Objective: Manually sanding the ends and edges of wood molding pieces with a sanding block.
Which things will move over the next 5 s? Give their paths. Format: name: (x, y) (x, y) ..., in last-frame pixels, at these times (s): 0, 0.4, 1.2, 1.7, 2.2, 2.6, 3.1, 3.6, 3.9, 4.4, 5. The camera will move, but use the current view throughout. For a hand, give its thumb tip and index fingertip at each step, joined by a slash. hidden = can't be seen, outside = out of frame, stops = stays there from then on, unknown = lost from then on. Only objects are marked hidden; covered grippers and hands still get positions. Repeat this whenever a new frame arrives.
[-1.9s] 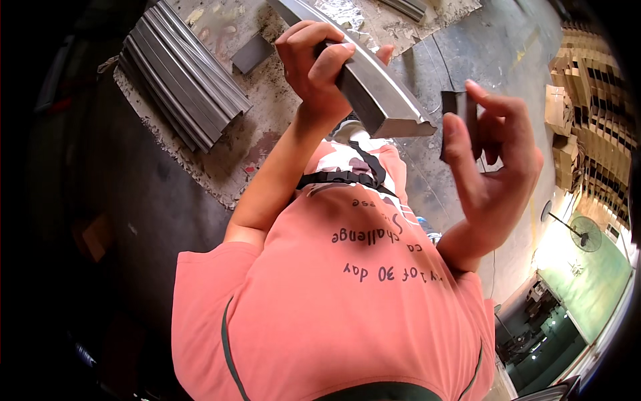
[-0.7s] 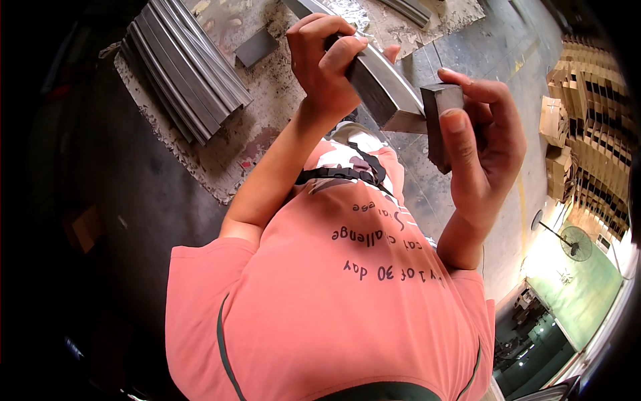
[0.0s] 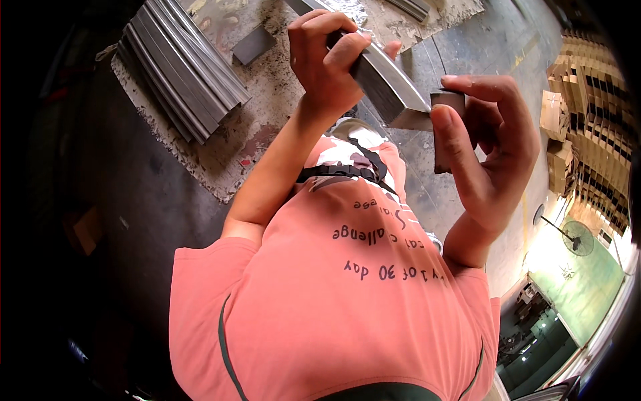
curved gray wood molding: (369, 64) (356, 52) (332, 33) (332, 27) (293, 17) (287, 14) (281, 15) (279, 15) (280, 14) (290, 19) (292, 20)
dark sanding block: (447, 125) (447, 120) (466, 116) (477, 121) (458, 103) (378, 105) (387, 99) (413, 98) (359, 126) (447, 47) (438, 68)
left hand: (401, 47)/(368, 36) (399, 43)/(353, 33) (381, 22)/(322, 11) (379, 18)/(315, 9) (357, 8)/outside (357, 2)/outside outside outside outside (353, 2)/(266, 8) outside/(268, 13)
right hand: (440, 106)/(451, 81) (432, 107)/(460, 87) (450, 103)/(475, 97) (471, 106)/(494, 98) (467, 91)/(479, 74) (369, 109)/(404, 75) (370, 105)/(397, 80) (386, 106)/(416, 79) (347, 125)/(377, 89) (409, 73)/outside (427, 90)/(476, 36)

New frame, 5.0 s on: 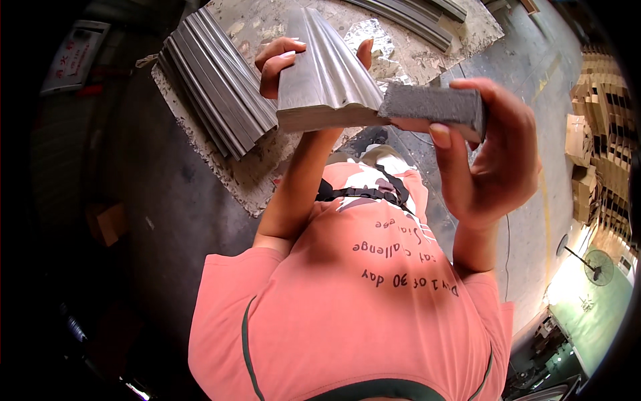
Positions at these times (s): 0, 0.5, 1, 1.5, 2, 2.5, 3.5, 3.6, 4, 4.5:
curved gray wood molding: (320, 62) (319, 57) (322, 58) (319, 41) (331, 57) (344, 66) (313, 59) (308, 59) (308, 58) (317, 74)
dark sanding block: (433, 110) (467, 140) (461, 107) (347, 93) (402, 92) (424, 98) (446, 97) (466, 100) (385, 96) (448, 106)
left hand: (370, 41)/(300, 56) (373, 38)/(326, 20) (367, 42)/(331, 35) (360, 60)/(309, 55) (387, 56)/(311, 54) (389, 72)/(328, 64) (360, 40)/(303, 40) (359, 37)/(309, 38) (357, 49)/(280, 53) (367, 60)/(297, 70)
right hand: (424, 129)/(464, 78) (455, 155)/(502, 115) (442, 117)/(494, 58) (330, 114)/(359, 38) (388, 112)/(427, 44) (426, 113)/(419, 61) (441, 108)/(450, 52) (462, 106)/(471, 49) (377, 121)/(399, 43) (459, 124)/(471, 56)

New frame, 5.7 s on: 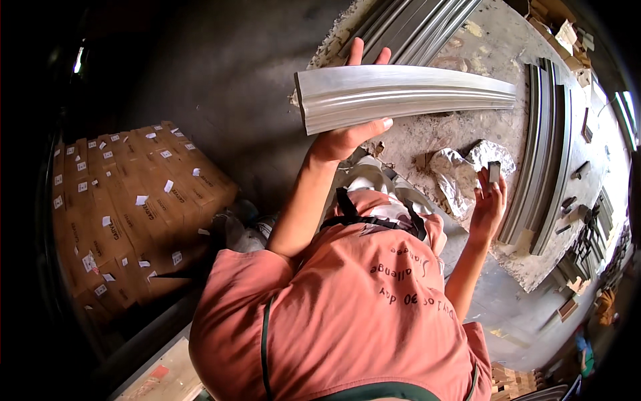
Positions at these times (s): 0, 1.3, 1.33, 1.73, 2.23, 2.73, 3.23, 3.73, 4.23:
curved gray wood molding: (411, 92) (398, 48) (396, 47) (406, 44) (410, 34) (426, 25) (437, 33) stops
curved gray wood molding: (529, 155) (529, 155) (529, 155) (529, 155) (529, 155) (529, 155) (529, 155) (523, 160) (536, 166)
dark sanding block: (494, 172) (450, 18) (442, 15) (430, 9) (432, 20) (482, 103) (489, 177) (506, 203) (516, 229)
left hand: (390, 121)/(359, 42) (385, 100)/(369, 70) (383, 97)/(364, 70) (360, 85)/(365, 72) (400, 81)/(384, 35) (399, 63)/(382, 34) (467, 127)/(470, 105) (528, 132)/(520, 128) (532, 143)/(521, 140)
right hand: (496, 186)/(498, 172) (459, 27)/(445, 20) (451, 23)/(438, 18) (434, 10)/(421, 13) (434, 21)/(426, 22) (484, 111)/(479, 103) (491, 182)/(493, 180) (503, 209)/(504, 206) (512, 227)/(517, 235)

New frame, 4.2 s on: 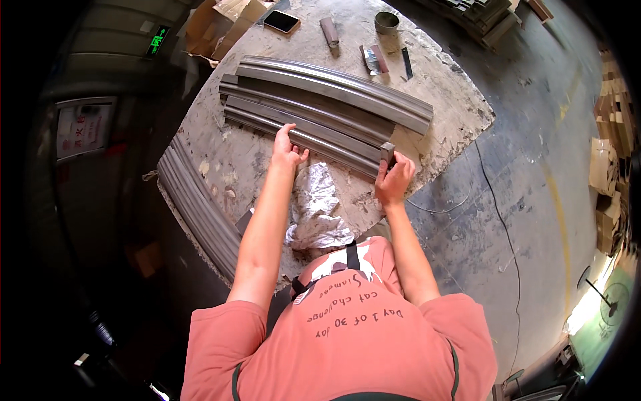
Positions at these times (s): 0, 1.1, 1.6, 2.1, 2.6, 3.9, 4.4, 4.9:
curved gray wood molding: (303, 136) (297, 163) (298, 171) (294, 174) (300, 173) (247, 231) (258, 210) (263, 209)
dark sanding block: (387, 154) (371, 173) (375, 164) (364, 167) (364, 171) (389, 52) (380, 51) (378, 53)
left hand: (294, 122)/(296, 133) (324, 155)/(317, 162) (353, 223)/(353, 211) (325, 183)/(324, 181) (292, 155)/(306, 154) (211, 218)/(222, 207) (235, 205)/(246, 196) (243, 204)/(255, 195)
right hand: (383, 162)/(395, 153) (371, 179)/(381, 171) (371, 172)/(381, 163) (367, 176)/(377, 165) (365, 181)/(376, 168) (388, 56)/(394, 49) (381, 56)/(382, 44) (382, 58)/(372, 46)

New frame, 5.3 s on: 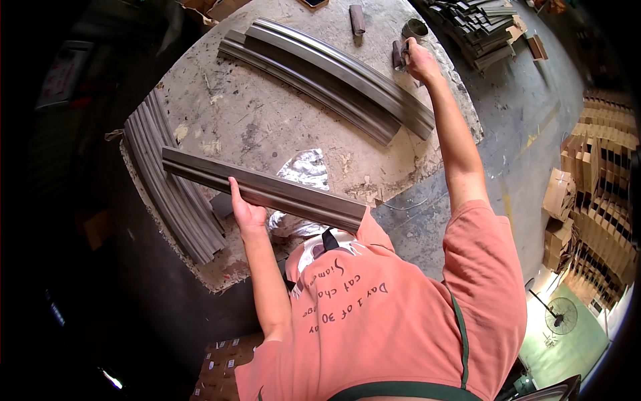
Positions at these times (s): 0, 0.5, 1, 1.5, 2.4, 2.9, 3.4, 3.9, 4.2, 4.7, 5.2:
curved gray wood molding: (260, 188) (261, 189) (263, 190) (269, 185) (269, 188) (271, 190) (275, 182) (274, 182) (267, 178) (250, 172) (272, 190)
dark sanding block: (407, 50) (403, 55) (402, 57) (402, 55) (400, 54) (397, 54) (409, 47) (395, 52) (412, 58) (432, 178) (381, 290)
left hand: (229, 179)/(242, 172) (231, 179)/(244, 172) (234, 179)/(246, 172) (240, 175)/(251, 169) (241, 178)/(254, 172) (243, 180)/(255, 174) (249, 173)/(261, 165) (246, 173)/(261, 167) (240, 172)/(255, 163) (210, 156)/(223, 149) (232, 153)/(251, 145)
right hand: (403, 54)/(407, 47) (404, 56)/(407, 47) (406, 57)/(409, 50) (404, 57)/(407, 48) (402, 56)/(406, 48) (396, 58)/(399, 50) (407, 51)/(410, 49) (400, 55)/(404, 49) (414, 59)/(420, 57) (449, 191)/(443, 171) (397, 296)/(388, 280)

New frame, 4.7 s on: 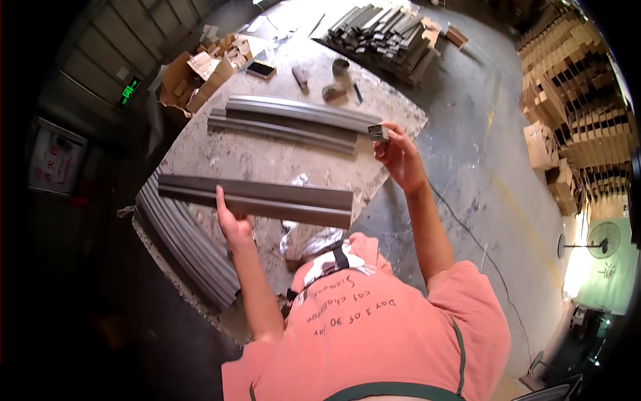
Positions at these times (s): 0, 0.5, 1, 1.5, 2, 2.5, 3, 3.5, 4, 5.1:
curved gray wood molding: (253, 198) (274, 212) (281, 206) (294, 183) (290, 178) (283, 178) (283, 178) (288, 176) (289, 172) (284, 172)
dark sanding block: (378, 132) (384, 232) (392, 225) (421, 192) (362, 183) (357, 185) (363, 186) (370, 174) (363, 184) (384, 172)
left hand: (219, 188)/(229, 186) (237, 185)/(250, 178) (267, 196)/(273, 193) (295, 189)/(300, 185) (296, 176)/(298, 181) (294, 173)/(297, 174) (289, 173)/(298, 172) (299, 171)/(302, 171) (297, 167)/(305, 166) (291, 167)/(299, 168)
right hand: (393, 134)/(383, 124) (399, 228)/(385, 219) (406, 226)/(389, 209) (426, 199)/(421, 179) (364, 206)/(372, 183) (349, 207)/(356, 190) (343, 210)/(359, 194) (358, 197)/(374, 178) (352, 204)/(371, 189) (358, 189)/(381, 186)

